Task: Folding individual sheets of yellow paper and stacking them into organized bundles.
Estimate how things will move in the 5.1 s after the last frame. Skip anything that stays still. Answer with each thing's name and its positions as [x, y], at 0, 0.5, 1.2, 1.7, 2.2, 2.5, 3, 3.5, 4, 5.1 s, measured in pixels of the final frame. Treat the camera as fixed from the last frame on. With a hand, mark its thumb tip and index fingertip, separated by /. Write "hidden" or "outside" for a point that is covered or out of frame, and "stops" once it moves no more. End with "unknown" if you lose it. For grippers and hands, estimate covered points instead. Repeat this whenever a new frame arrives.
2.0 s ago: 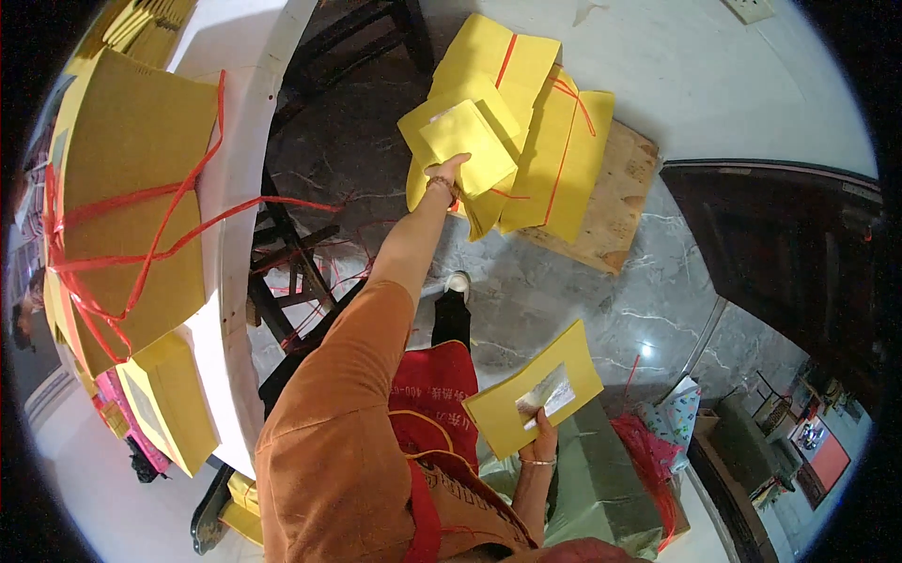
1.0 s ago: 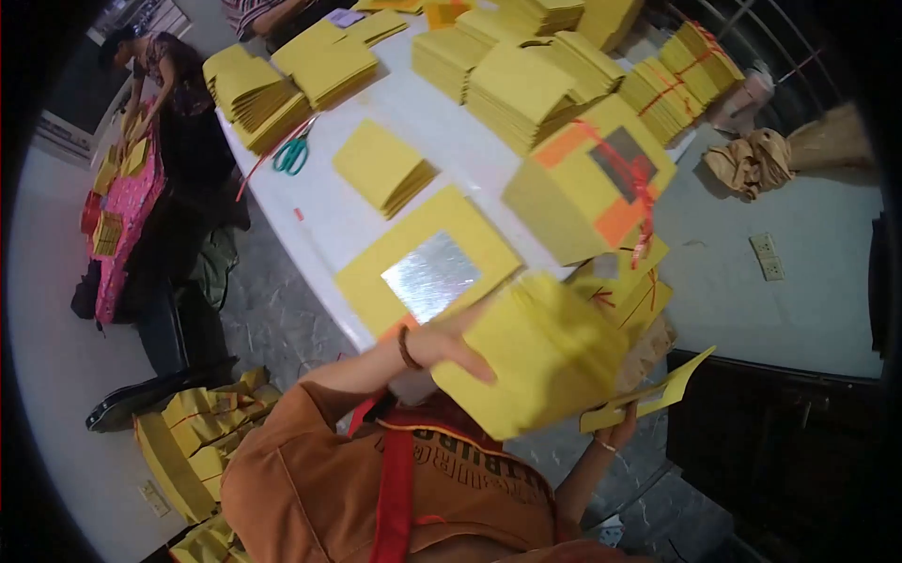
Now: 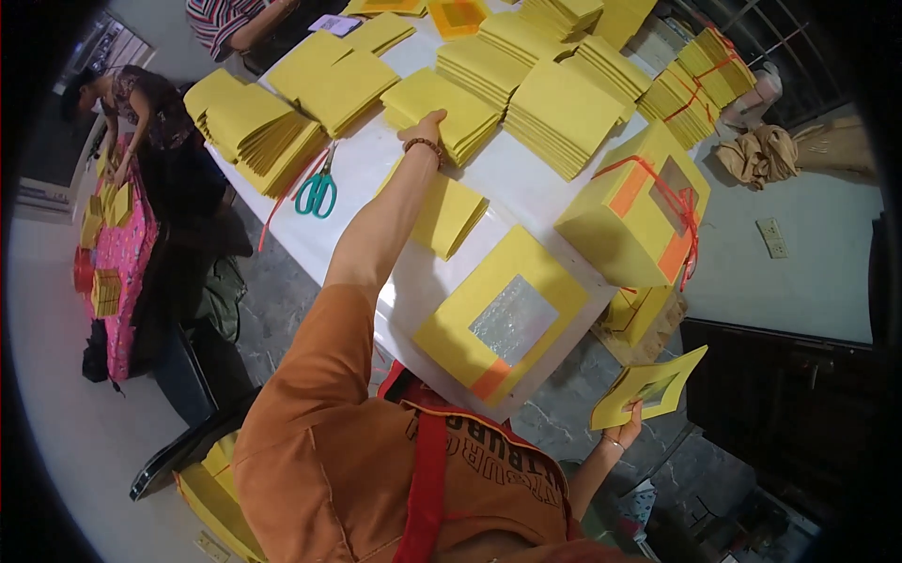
thick stack of folded yellow paper: [441, 113] [436, 117] [436, 117] [436, 117] [436, 117] [437, 114] [442, 111] [428, 115] [441, 131] [441, 130]
thin bunch of yellow sheets with silver foil: [650, 388] [644, 383] [641, 381] [632, 379] [633, 380] [629, 372] [631, 370] [634, 377] [632, 370] [611, 373]
folded yellow paper packet: [445, 211] [445, 211] [420, 210] [427, 124] [440, 107] [437, 102] [443, 101] [419, 103] hidden hidden
left hand: [436, 116]/[420, 124] [402, 134]/[375, 127] [417, 231]/[434, 212] [406, 139]/[434, 121] [426, 133]/[445, 111] [410, 103]/[376, 123] [422, 103]/[418, 108] [391, 107]/[403, 104] [447, 145]/[467, 87] [420, 144]/[430, 95]
right hand: [641, 402]/[637, 388] [635, 398]/[630, 384] [633, 395]/[629, 381] [625, 393]/[621, 383] [626, 395]/[621, 385] [624, 385]/[617, 380] [625, 385]/[620, 378] [627, 391]/[622, 380] [627, 386]/[621, 377] [602, 391]/[599, 377]

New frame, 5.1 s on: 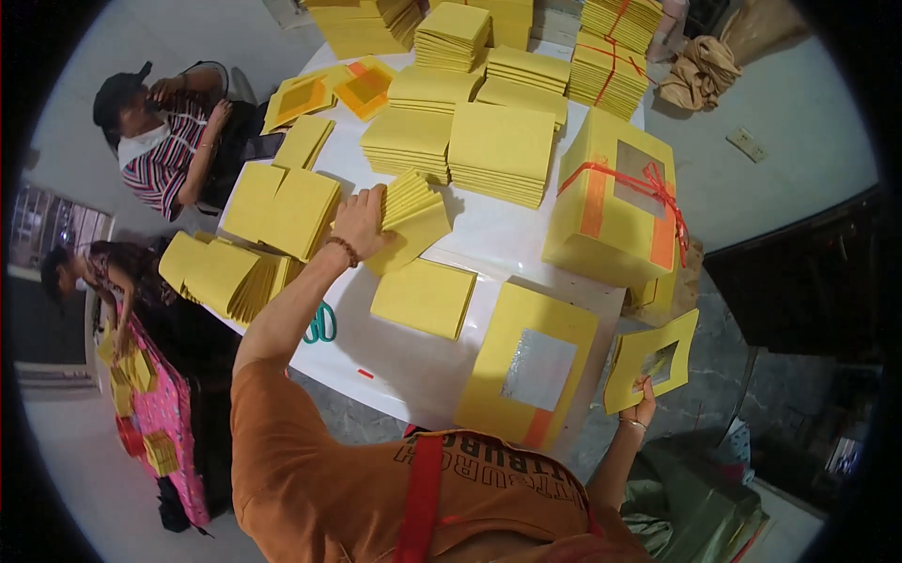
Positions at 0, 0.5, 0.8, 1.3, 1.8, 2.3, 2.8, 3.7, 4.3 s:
thick stack of folded yellow paper: [402, 220] [530, 13] [528, 43] [526, 53] [530, 55] [524, 50] [543, 66] stops
thin bunch of yellow sheets with silver foil: [653, 362] [653, 371] [648, 381] [644, 383] [638, 378] [640, 378] [635, 376] [653, 388] [642, 405]
folded yellow paper packet: hidden [530, 1] [532, 32] [527, 40] [529, 42] [525, 33] [579, 49] hidden hidden
left hand: [391, 236]/[379, 187] outside/[522, 0] [535, 29]/[515, 31] [525, 42]/[513, 46] [532, 40]/[524, 39] [529, 32]/[521, 30] [619, 147]/[627, 137] [609, 267]/[607, 260] [601, 259]/[597, 253]
right hand: [650, 382]/[643, 370] [649, 386]/[642, 379] [643, 396]/[637, 389] [641, 400]/[635, 391] [636, 394]/[629, 393] [636, 395]/[630, 385] [629, 400]/[625, 390] [656, 398]/[650, 394] [645, 414]/[638, 410]

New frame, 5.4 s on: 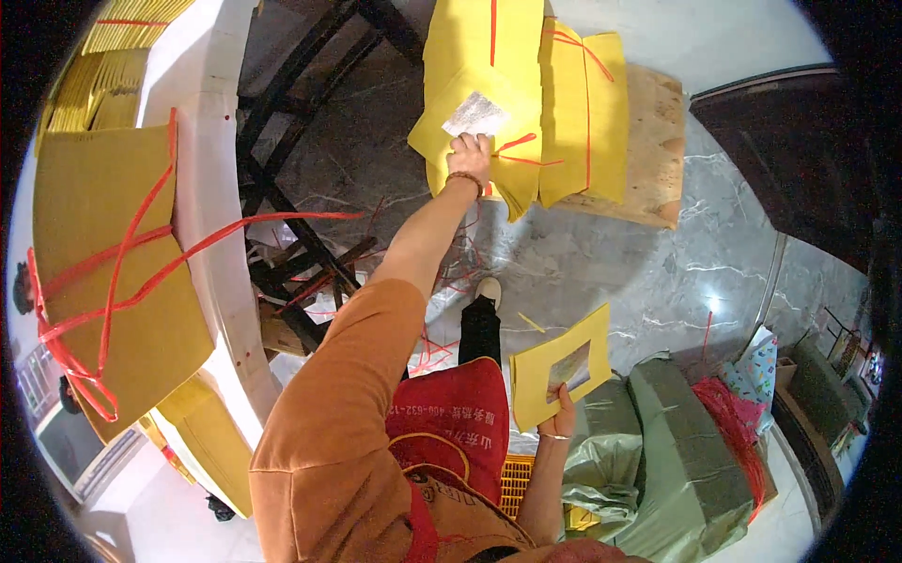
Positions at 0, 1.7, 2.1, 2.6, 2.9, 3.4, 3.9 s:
thin bunch of yellow sheets with silver foil: [562, 367] [471, 463] [419, 484] [215, 468] [192, 455] [191, 452] [192, 466]
loose yellow sheets with silver foil: [475, 118] [53, 336] [51, 366] [57, 411] [62, 433] stops
single yellow sheet with silver foil: hidden hidden [80, 377] [103, 481] [186, 449] [188, 449] [190, 464]
left hand: [482, 161]/[478, 137] [105, 396]/[81, 324] [72, 373]/[67, 341] [144, 497]/[141, 502] [211, 494]/[201, 492] [224, 487]/[212, 485] [158, 466]/[133, 446]
right hand: [564, 386]/[555, 376] [471, 481]/[467, 462] [420, 507]/[424, 477] [208, 474]/[208, 448] [218, 462]/[211, 440] [208, 474]/[200, 448] [207, 495]/[197, 468]

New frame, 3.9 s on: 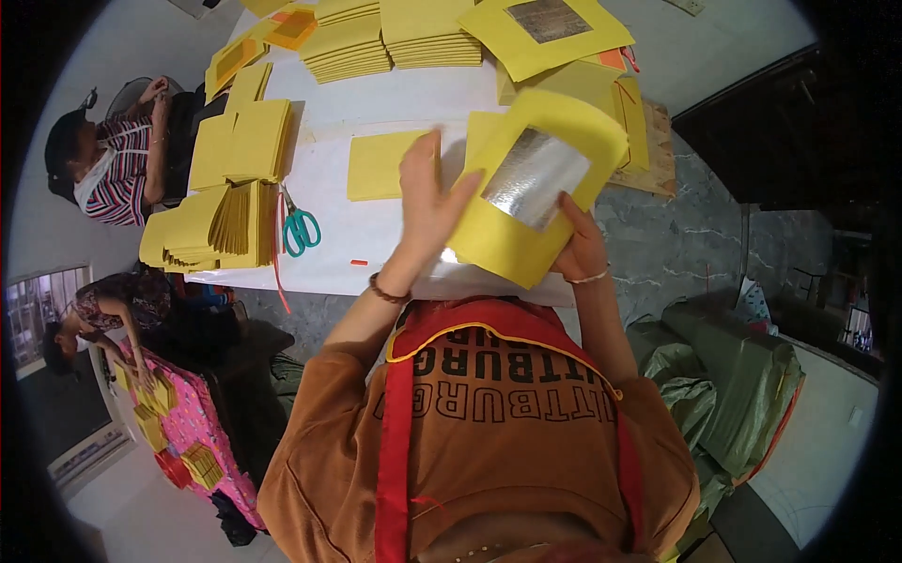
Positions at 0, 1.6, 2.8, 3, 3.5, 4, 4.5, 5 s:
thin bunch of yellow sheets with silver foil: [537, 183] [541, 169] [527, 194] [529, 207] [535, 229] [523, 236] [532, 213] [522, 203]
single yellow sheet with silver foil: [537, 180] [541, 169] [527, 194] [529, 207] [535, 229] [523, 236] hidden hidden
left hand: [483, 184]/[470, 145] [478, 192]/[482, 172] [414, 132]/[445, 112] [446, 137]/[471, 113] [477, 231]/[499, 226] [473, 250]/[483, 237] [481, 230]/[480, 223] [475, 219]/[473, 225]
right hand: [570, 195]/[554, 176] [582, 199]/[584, 183] [590, 203]/[586, 185] [594, 203]/[585, 177] [577, 173]/[563, 138] [570, 261]/[561, 239] [559, 249]/[556, 229] [566, 228]/[569, 207]

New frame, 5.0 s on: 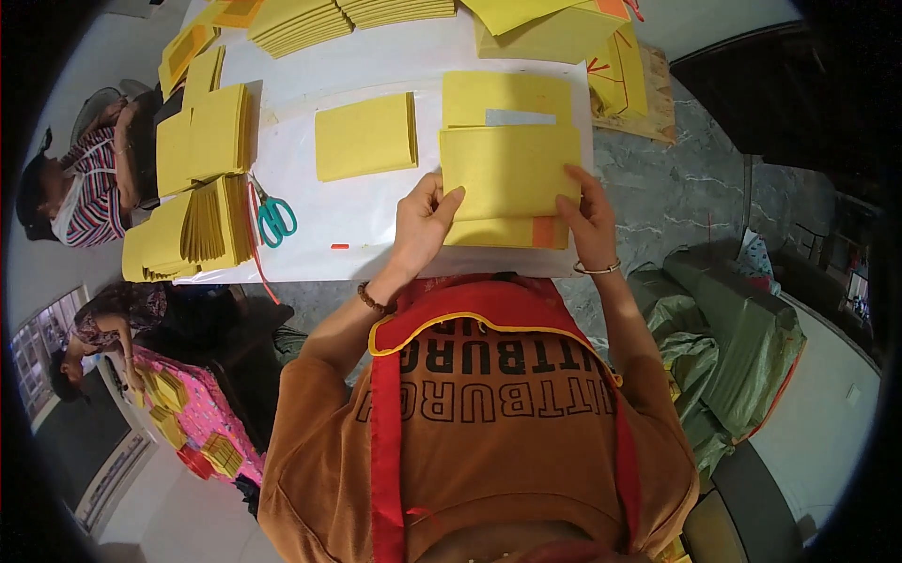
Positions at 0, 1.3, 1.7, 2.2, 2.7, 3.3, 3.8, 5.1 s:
thin bunch of yellow sheets with silver foil: [510, 172] [509, 170] [503, 162] [402, 146] [357, 140] [369, 129] [360, 133] [362, 95]
small stack of folded yellow paper: [365, 137] [365, 137] [365, 137] [365, 137] [365, 137] [373, 131] [364, 136] [364, 98]
left hand: [458, 193]/[456, 198] [523, 209]/[535, 161] [525, 217]/[542, 182] [412, 162]/[429, 129] [372, 160]/[381, 134] [352, 148]/[319, 134] [340, 150]/[332, 131] [336, 109]/[311, 83]
right hand: [560, 199]/[563, 173] [516, 235]/[531, 191] [551, 211]/[570, 167] [628, 185]/[636, 161] [432, 192]/[430, 161] [422, 141]/[435, 112] [427, 129]/[438, 102] [404, 118]/[415, 82]

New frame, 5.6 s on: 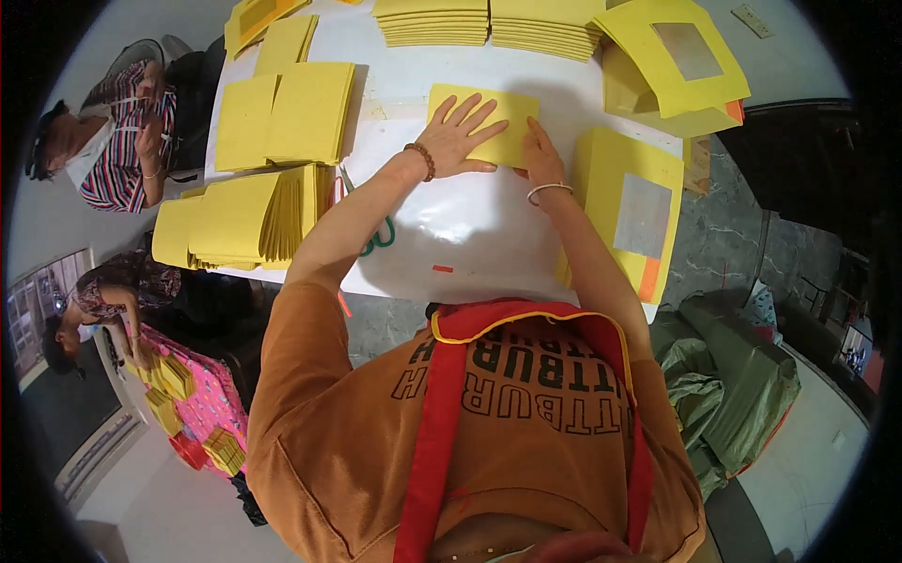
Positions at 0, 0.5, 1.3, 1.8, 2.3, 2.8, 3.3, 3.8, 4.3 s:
right hand: [519, 140]/[527, 121] [534, 131]/[533, 116] [504, 173]/[512, 136] [680, 228]/[668, 203] [680, 226]/[661, 201] [643, 252]/[643, 246] [664, 262]/[663, 245] [659, 253]/[662, 241] [660, 251]/[662, 241]

